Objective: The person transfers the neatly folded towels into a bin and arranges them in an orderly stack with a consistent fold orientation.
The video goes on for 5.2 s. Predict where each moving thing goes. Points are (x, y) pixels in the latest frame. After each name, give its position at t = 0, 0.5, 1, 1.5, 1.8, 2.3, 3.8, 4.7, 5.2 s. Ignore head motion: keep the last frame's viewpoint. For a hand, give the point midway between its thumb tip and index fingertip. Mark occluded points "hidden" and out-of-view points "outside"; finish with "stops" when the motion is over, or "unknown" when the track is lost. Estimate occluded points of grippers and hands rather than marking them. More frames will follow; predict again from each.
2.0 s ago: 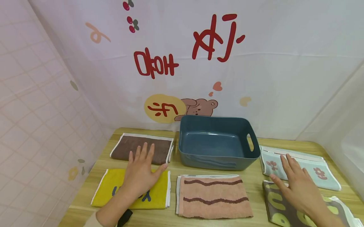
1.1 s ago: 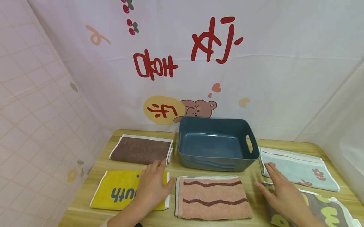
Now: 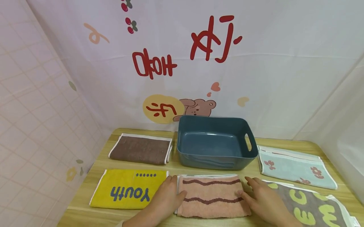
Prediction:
pink towel with wavy stripes: (212, 197) (212, 197) (212, 196) (212, 196) (212, 196) (212, 195) (218, 188) (220, 169) (219, 156)
left hand: (181, 186) (184, 188) (186, 189) (187, 193) (187, 194) (191, 191) (185, 177) (183, 160) (185, 148)
right hand: (242, 186) (241, 198) (241, 199) (240, 198) (239, 195) (238, 191) (248, 182) (254, 165) (250, 153)

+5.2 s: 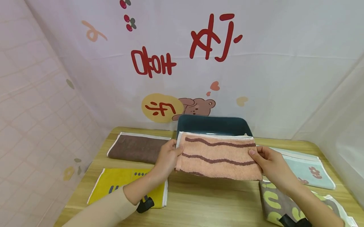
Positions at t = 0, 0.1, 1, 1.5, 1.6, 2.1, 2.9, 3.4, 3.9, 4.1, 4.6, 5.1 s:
pink towel with wavy stripes: (218, 156) (218, 154) (218, 137) (217, 136) (217, 136) (215, 140) (214, 144) stops
left hand: (184, 147) (184, 145) (187, 132) (188, 130) (188, 130) (189, 132) (193, 138) (192, 137) (190, 135) (190, 134) (193, 132) (197, 123)
right hand: (250, 153) (249, 150) (246, 132) (244, 132) (243, 133) (240, 133) (236, 137) (236, 142) (237, 141) (237, 141) (239, 131) (250, 127)

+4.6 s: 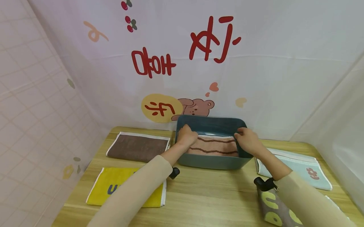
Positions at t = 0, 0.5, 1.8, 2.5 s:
left hand: (192, 132) (196, 123) (237, 159) (267, 185)
right hand: (237, 131) (248, 128) (294, 157) (316, 177)

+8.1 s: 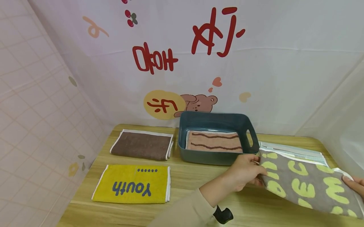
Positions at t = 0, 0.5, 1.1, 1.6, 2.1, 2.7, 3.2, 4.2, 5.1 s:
grey towel with green letters: (307, 183) (301, 167) (283, 149) (258, 138) (242, 131) (227, 130) (220, 133) (215, 139) (214, 141)
left hand: (269, 170) (263, 154) (244, 139) (224, 130) (211, 126) (197, 124) (191, 127) (192, 131) (194, 133)

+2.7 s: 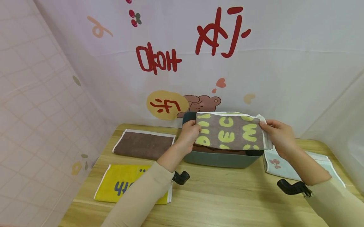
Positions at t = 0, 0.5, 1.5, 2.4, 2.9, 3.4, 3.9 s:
grey towel with green letters: (230, 132) (223, 135) (218, 141) stops
left hand: (200, 125) (194, 128) (195, 132) (197, 134) (197, 129) (200, 121) (198, 118)
right hand: (261, 124) (252, 125) (244, 137) (243, 140) (236, 140) (241, 126) (246, 123)

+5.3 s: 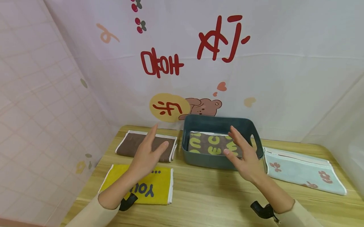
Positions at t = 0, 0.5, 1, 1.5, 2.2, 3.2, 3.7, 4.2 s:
left hand: (162, 133) (144, 141) (125, 144) (113, 150) (110, 168) (115, 180) (115, 178) (112, 171)
right hand: (230, 140) (215, 146) (195, 150) (179, 161) (171, 169) (165, 177) stops

